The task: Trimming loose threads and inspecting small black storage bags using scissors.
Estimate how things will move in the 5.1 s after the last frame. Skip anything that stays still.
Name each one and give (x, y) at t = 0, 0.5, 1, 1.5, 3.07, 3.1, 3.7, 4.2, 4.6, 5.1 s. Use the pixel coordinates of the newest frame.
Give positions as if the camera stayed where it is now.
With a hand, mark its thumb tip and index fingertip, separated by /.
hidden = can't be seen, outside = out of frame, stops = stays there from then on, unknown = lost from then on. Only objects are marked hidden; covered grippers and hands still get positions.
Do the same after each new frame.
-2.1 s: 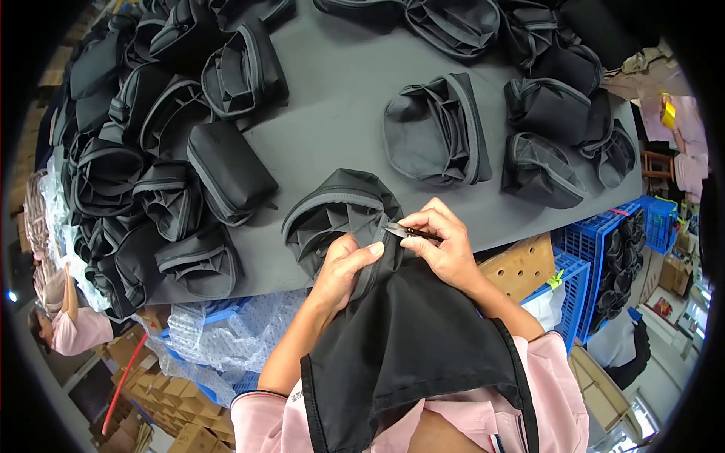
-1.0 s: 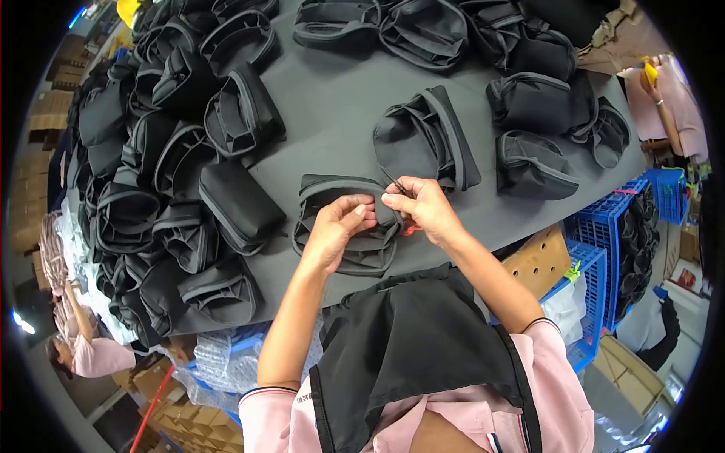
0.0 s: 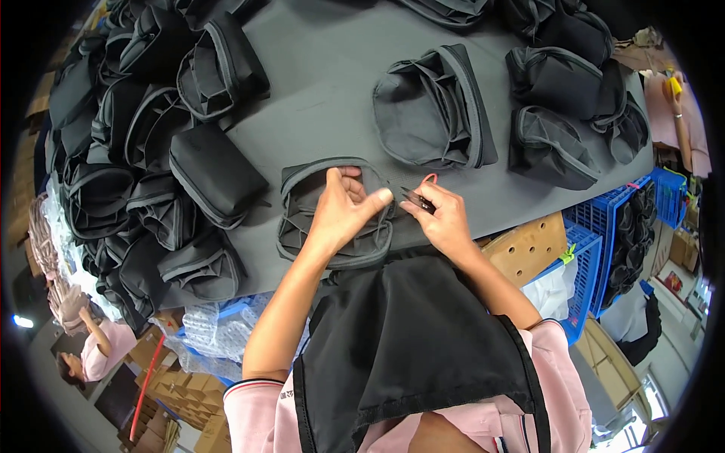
thread snips with orange cord: (418, 200) (424, 203) (407, 200) (410, 200) (403, 164) (406, 167) (405, 187) (421, 204) (411, 205) (438, 195)
left hand: (385, 193)/(354, 176) (385, 204)/(356, 172) (387, 202)/(358, 171) (387, 200)/(358, 170) (384, 218)/(372, 206) (378, 216)/(369, 205) (372, 199)/(364, 193) (387, 192)/(372, 193) (393, 191)/(376, 190) (395, 198)/(378, 193)
right hand: (403, 205)/(414, 200) (416, 207)/(419, 195) (416, 210)/(411, 192) (420, 207)/(417, 193) (384, 173)/(393, 162) (389, 174)/(399, 166) (390, 201)/(391, 199) (415, 208)/(416, 195) (420, 213)/(414, 195) (415, 203)/(419, 186)

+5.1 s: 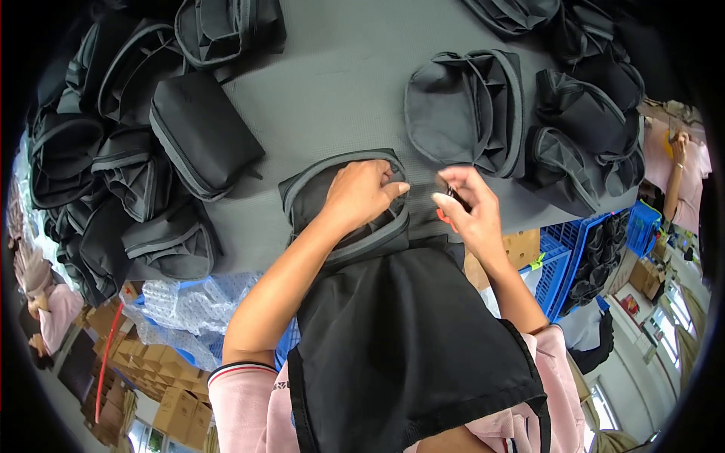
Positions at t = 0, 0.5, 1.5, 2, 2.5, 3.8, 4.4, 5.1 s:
thread snips with orange cord: (453, 197) (407, 178) (433, 227) (429, 233) (430, 249) (462, 270) (529, 172) (500, 143)
black zip pouch with gray lining: (346, 205) (347, 206) (355, 231) (358, 230) (362, 230) (336, 233) hidden hidden
black zip pouch with gray lining: (466, 112) (466, 112) (466, 112) (466, 112) (466, 112) (466, 112) (466, 112) (432, 122)
left hand: (404, 191)/(383, 181) (414, 208)/(389, 193) (404, 251)/(396, 229) (403, 259)/(403, 228) (390, 212)/(393, 203) (296, 167)/(311, 168) (174, 117)/(174, 78) (430, 205)/(431, 169)
right hand: (428, 201)/(434, 183) (403, 178)/(410, 162) (432, 237)/(440, 217) (435, 239)/(442, 225) (429, 252)/(435, 239) (445, 270)/(451, 254) (508, 156)/(520, 152) (495, 146)/(505, 129)

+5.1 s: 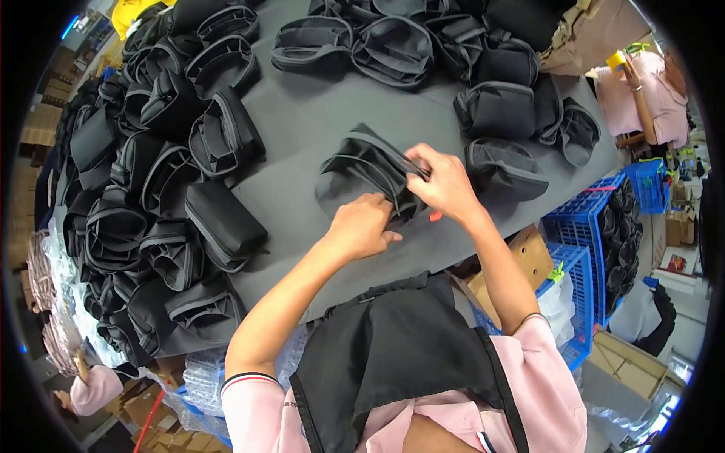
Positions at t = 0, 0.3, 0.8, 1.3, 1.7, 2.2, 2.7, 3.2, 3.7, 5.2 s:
thread snips with orange cord: (420, 170) (409, 220) (405, 226) (403, 228) (400, 228) (413, 235) (396, 248) (399, 231) (382, 237) (406, 247)
black zip pouch with gray lining: (372, 178) (324, 209) (328, 215) (331, 223) (333, 225) (331, 222) (330, 217) (330, 213) (332, 218) (328, 237)
left hand: (393, 240)/(386, 213) (378, 234)/(354, 214) (365, 220)/(358, 225) (374, 226)/(361, 241) (376, 227)/(360, 242) (368, 221)/(360, 234) (369, 215)/(363, 228) (366, 224)/(362, 224) (357, 260)/(352, 250) (367, 247)/(348, 276)
right hand: (417, 174)/(420, 159) (390, 212)/(394, 216) (391, 229)/(395, 224) (402, 233)/(405, 222) (407, 233)/(405, 222) (406, 240)/(410, 228) (393, 253)/(397, 241) (387, 244)/(385, 224) (378, 246)/(375, 235) (399, 253)/(398, 238)

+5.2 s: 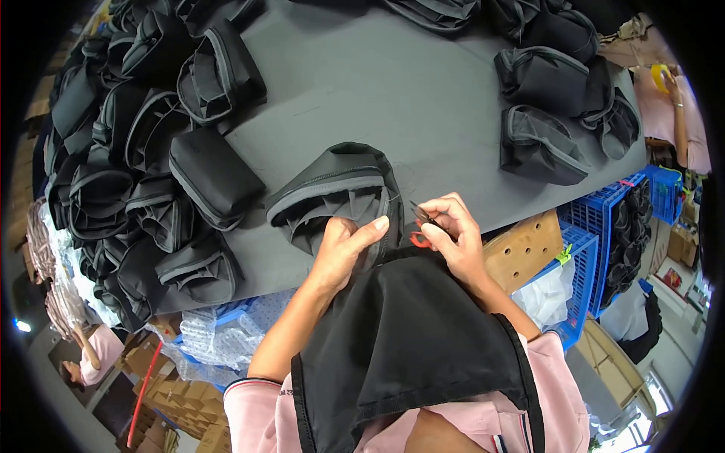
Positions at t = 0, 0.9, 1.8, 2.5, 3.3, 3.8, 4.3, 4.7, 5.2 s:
thread snips with orange cord: (428, 220) (424, 194) (442, 221) (421, 159) (409, 199) (428, 200) (402, 182) (398, 176) (410, 190)
left hand: (383, 217)/(357, 247) (368, 178)/(381, 197) (319, 150)/(344, 146) (377, 169)/(366, 183) (377, 170)/(365, 188) (386, 197)/(358, 195) (376, 195)/(362, 182) (368, 186)/(354, 187) (371, 180)/(361, 185)
right hand: (420, 227)/(420, 208) (421, 204)/(420, 188) (407, 219)/(421, 189) (395, 165)/(398, 155) (413, 204)/(411, 190) (408, 205)/(413, 195) (389, 185)/(394, 185) (384, 186)/(386, 183) (408, 196)/(410, 180)

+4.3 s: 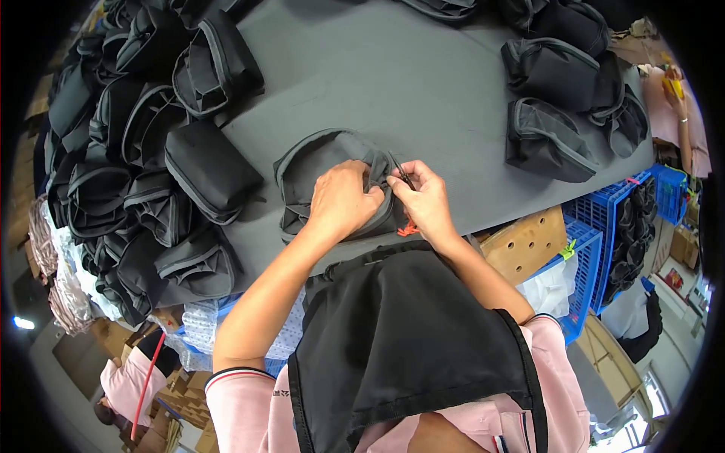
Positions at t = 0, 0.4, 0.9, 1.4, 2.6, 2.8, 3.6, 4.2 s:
thread snips with orange cord: (403, 174) (400, 168) (412, 183) (402, 185) (403, 150) (390, 159) (413, 189) (406, 193)
black zip pouch with gray lining: (338, 187) (335, 197) (338, 195) hidden (359, 188) (363, 194) (353, 214) (353, 215)
left hand: (376, 188)/(362, 174) (368, 178)/(354, 179) (372, 172)/(361, 177) unknown
right hand: (390, 177)/(395, 177) (385, 178)/(387, 175) (409, 190)/(412, 172) (412, 193)/(408, 179) (401, 153)/(403, 142) (398, 157)/(399, 151) (416, 197)/(412, 178) (418, 196)/(412, 181)

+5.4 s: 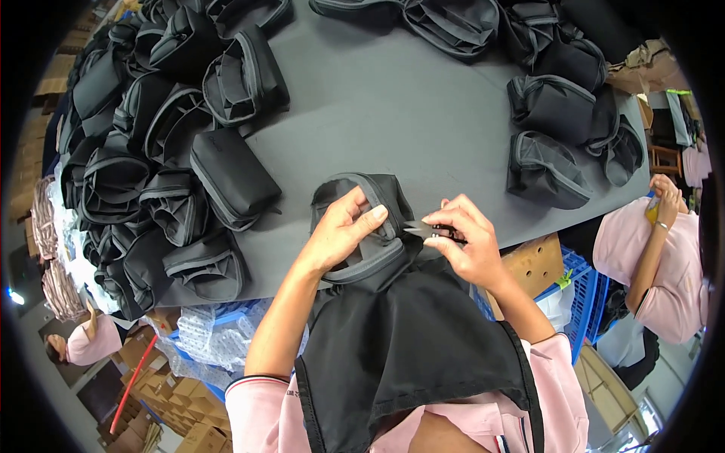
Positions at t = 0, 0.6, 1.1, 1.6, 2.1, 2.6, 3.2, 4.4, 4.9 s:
thread snips with orange cord: (434, 232) (427, 243) (424, 235) (433, 252) (439, 187) (391, 1) (431, 181) (414, 171) (407, 186)
black zip pouch with gray lining: (364, 229) (364, 231) (368, 229) (371, 229) (62, 141) (89, 116) stops
black zip pouch with gray lining: (356, 10) (356, 10) (356, 10) (356, 10) (356, 10) outside (347, 169) (321, 181) (323, 177)
left hand: (386, 211)/(390, 199) (388, 215)/(391, 202) (377, 203)/(386, 193) (345, 202)/(355, 209) (63, 171)/(46, 167) (359, 69)/(357, 29) (377, 189)/(372, 185) (376, 196)/(352, 210) (378, 191)/(364, 190)
right hand: (430, 237)/(429, 220) (422, 246)/(425, 232) (422, 243)/(422, 228) (433, 255)/(435, 240) (422, 183)/(425, 175) outside/(374, 1) (410, 184)/(410, 187) (388, 182)/(388, 184) (407, 194)/(409, 179)

